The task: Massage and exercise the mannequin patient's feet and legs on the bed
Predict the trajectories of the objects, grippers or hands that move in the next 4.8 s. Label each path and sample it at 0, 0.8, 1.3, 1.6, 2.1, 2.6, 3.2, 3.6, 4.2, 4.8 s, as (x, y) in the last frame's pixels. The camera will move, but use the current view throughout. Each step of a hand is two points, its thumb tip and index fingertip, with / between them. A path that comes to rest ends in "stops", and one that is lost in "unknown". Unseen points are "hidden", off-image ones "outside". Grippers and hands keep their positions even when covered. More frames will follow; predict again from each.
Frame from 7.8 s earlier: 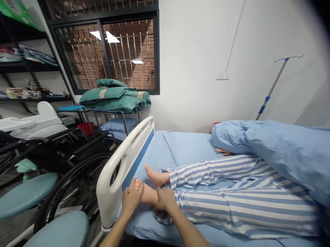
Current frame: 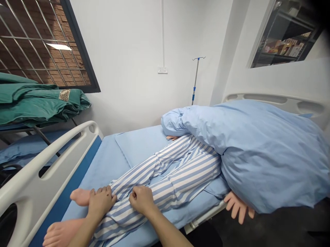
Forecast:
left hand: (114, 193)/(109, 188) (48, 211)/(53, 207) (87, 193)/(87, 194) (90, 191)/(89, 193) (74, 202)/(78, 193) (85, 190)/(87, 191) (86, 191)/(86, 190) unknown
right hand: (133, 194)/(135, 197) (126, 199)/(127, 197) (90, 213)/(93, 195) (97, 209)/(101, 194) (95, 212)/(99, 194) (96, 211)/(99, 194) (96, 211)/(98, 195) (96, 211)/(98, 195) (96, 210)/(99, 195) (86, 217)/(90, 200)

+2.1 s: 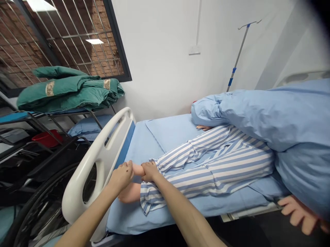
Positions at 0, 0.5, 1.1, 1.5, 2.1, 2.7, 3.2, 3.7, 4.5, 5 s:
left hand: (130, 170)/(130, 164) (134, 163)/(134, 164) (135, 163)/(134, 163) unknown
right hand: (141, 180)/(142, 168) (141, 180)/(142, 168) (141, 180)/(142, 168) (142, 181)/(142, 169) (142, 180)/(142, 168) (139, 183)/(139, 171) (144, 207)/(143, 187) stops

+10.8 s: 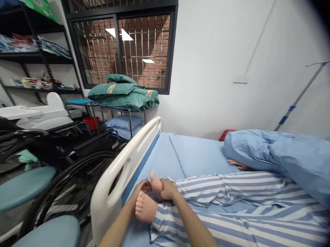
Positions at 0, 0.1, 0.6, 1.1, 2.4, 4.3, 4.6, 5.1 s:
mannequin patient in striped pajamas: (268, 228) (276, 232) (274, 233) (276, 232) (276, 233) outside outside (291, 246)
left hand: (150, 187)/(154, 189) (145, 196)/(147, 195) (142, 196)/(144, 198) (141, 195)/(146, 197) unknown
right hand: (161, 194)/(161, 185) (161, 193)/(161, 185) (162, 193)/(161, 184) (163, 193)/(162, 184) (159, 216)/(157, 198) (156, 232)/(159, 208) (157, 221)/(157, 200) (182, 175)/(179, 178)

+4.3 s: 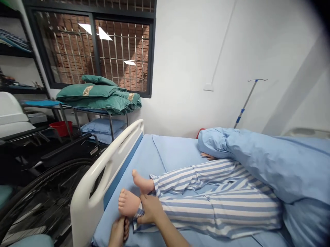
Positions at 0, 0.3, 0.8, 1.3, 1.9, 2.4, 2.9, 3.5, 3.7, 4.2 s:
mannequin patient in striped pajamas: (231, 208) (238, 209) (233, 207) (234, 205) (234, 209) (234, 209) (234, 208) (234, 208) (239, 205) (240, 204)
right hand: (138, 224)/(141, 203) (138, 213)/(139, 196) (162, 171)/(159, 174) (177, 168)/(176, 170) (176, 173)/(175, 173) (179, 173)/(178, 173) (189, 168)/(186, 169) (190, 167)/(189, 167) (194, 166)/(193, 165) (198, 171)/(196, 169)

